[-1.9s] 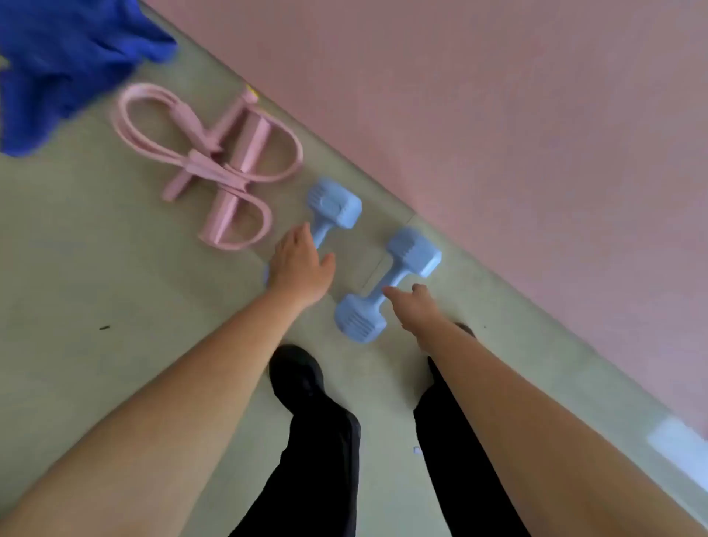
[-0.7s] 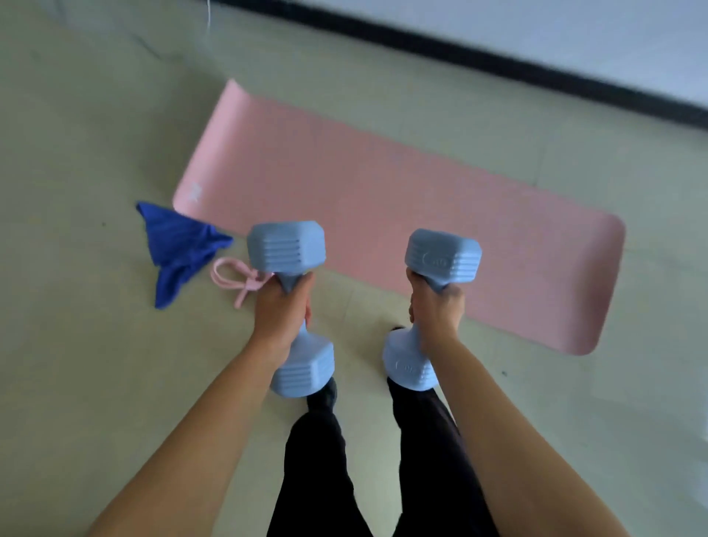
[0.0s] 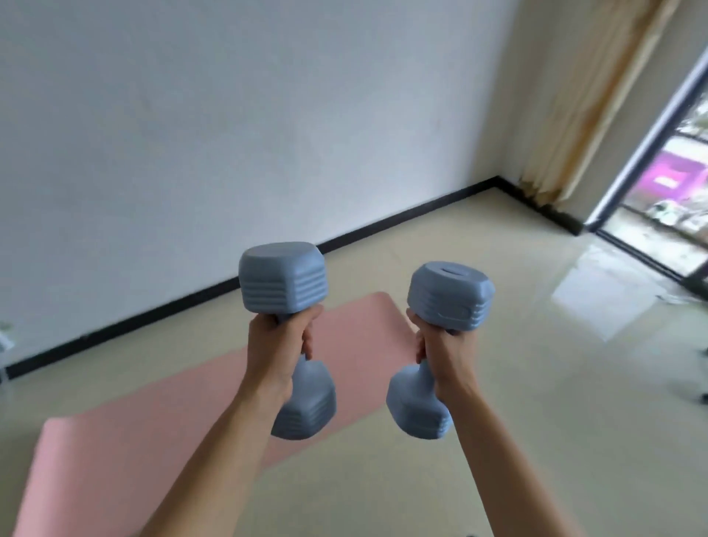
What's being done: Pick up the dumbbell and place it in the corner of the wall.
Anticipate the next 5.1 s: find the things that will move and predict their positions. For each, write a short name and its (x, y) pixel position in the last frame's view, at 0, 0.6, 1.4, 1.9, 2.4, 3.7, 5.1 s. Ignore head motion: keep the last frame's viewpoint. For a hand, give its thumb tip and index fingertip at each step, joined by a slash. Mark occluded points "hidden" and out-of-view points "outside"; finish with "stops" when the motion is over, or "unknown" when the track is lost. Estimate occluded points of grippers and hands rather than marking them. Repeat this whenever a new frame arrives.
light blue dumbbell: (292, 341) (576, 223) (607, 140) (567, 101) (528, 95) (462, 217) (503, 100)
light blue dumbbell: (436, 350) (700, 256) (673, 147) (610, 102) (563, 92) (484, 213) (508, 98)
left hand: (320, 310)/(307, 331) (609, 201)/(608, 203) (628, 123)/(626, 124) (577, 88)/(578, 88) (533, 82)/(534, 81) (464, 205)/(463, 207) (480, 84)/(470, 83)
right hand: (411, 318)/(425, 337) (675, 224)/(690, 239) (659, 131)/(670, 134) (599, 95)/(608, 94) (555, 83)/(560, 82) (478, 205)/(479, 207) (487, 83)/(484, 79)

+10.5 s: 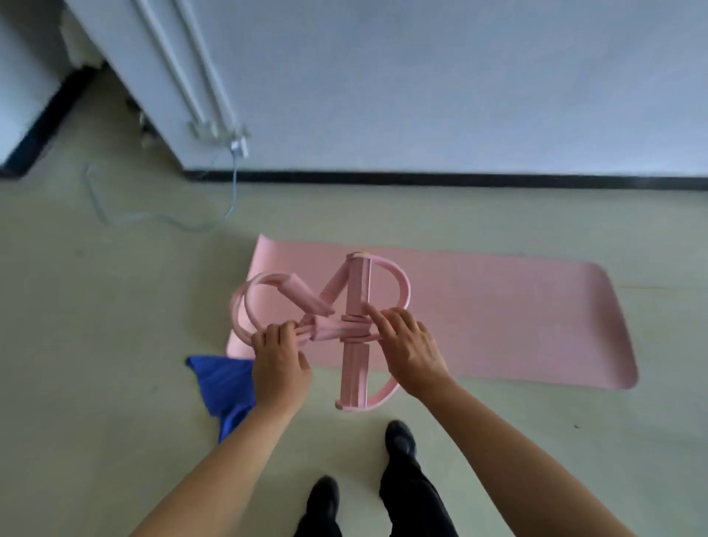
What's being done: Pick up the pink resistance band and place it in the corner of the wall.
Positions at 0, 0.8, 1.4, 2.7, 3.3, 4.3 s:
pink pedal resistance band: (334, 326) outside outside outside outside (695, 221)
left hand: (296, 359)/(296, 334) outside outside outside outside outside
right hand: (391, 348)/(372, 303) outside outside outside outside outside

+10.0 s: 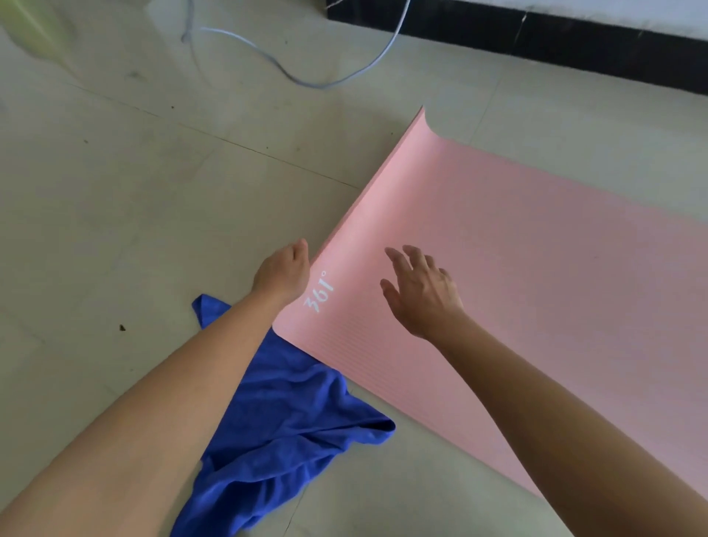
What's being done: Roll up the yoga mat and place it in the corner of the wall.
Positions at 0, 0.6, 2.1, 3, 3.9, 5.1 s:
pink yoga mat: (520, 288) (537, 308) (590, 333) outside outside outside
left hand: (296, 245)/(301, 271) (375, 315)/(352, 283) (503, 315)/(488, 309) (622, 320)/(597, 319) outside outside
right hand: (384, 279)/(393, 246) (412, 304)/(415, 273) (550, 276)/(537, 300) (698, 393)/(665, 381) outside outside

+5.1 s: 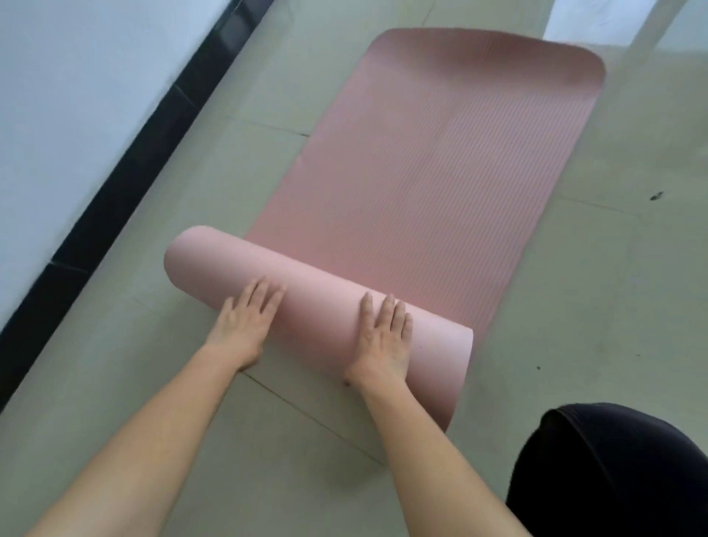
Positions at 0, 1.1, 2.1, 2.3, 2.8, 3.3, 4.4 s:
pink yoga mat: (354, 277) (351, 311) (347, 293) (343, 296) (345, 269) (330, 311) (323, 274)
left hand: (261, 339)/(278, 278) (334, 371)/(353, 283) (316, 323)/(349, 263) (303, 311)/(340, 270) (327, 319)/(334, 244) (294, 335)/(311, 258) (346, 316)/(354, 236)
right hand: (355, 366)/(372, 291) (414, 322)/(432, 285) (372, 356)/(387, 262) (388, 362)/(375, 258) (391, 313)/(404, 239) (371, 339)/(371, 268) (480, 285)/(483, 294)

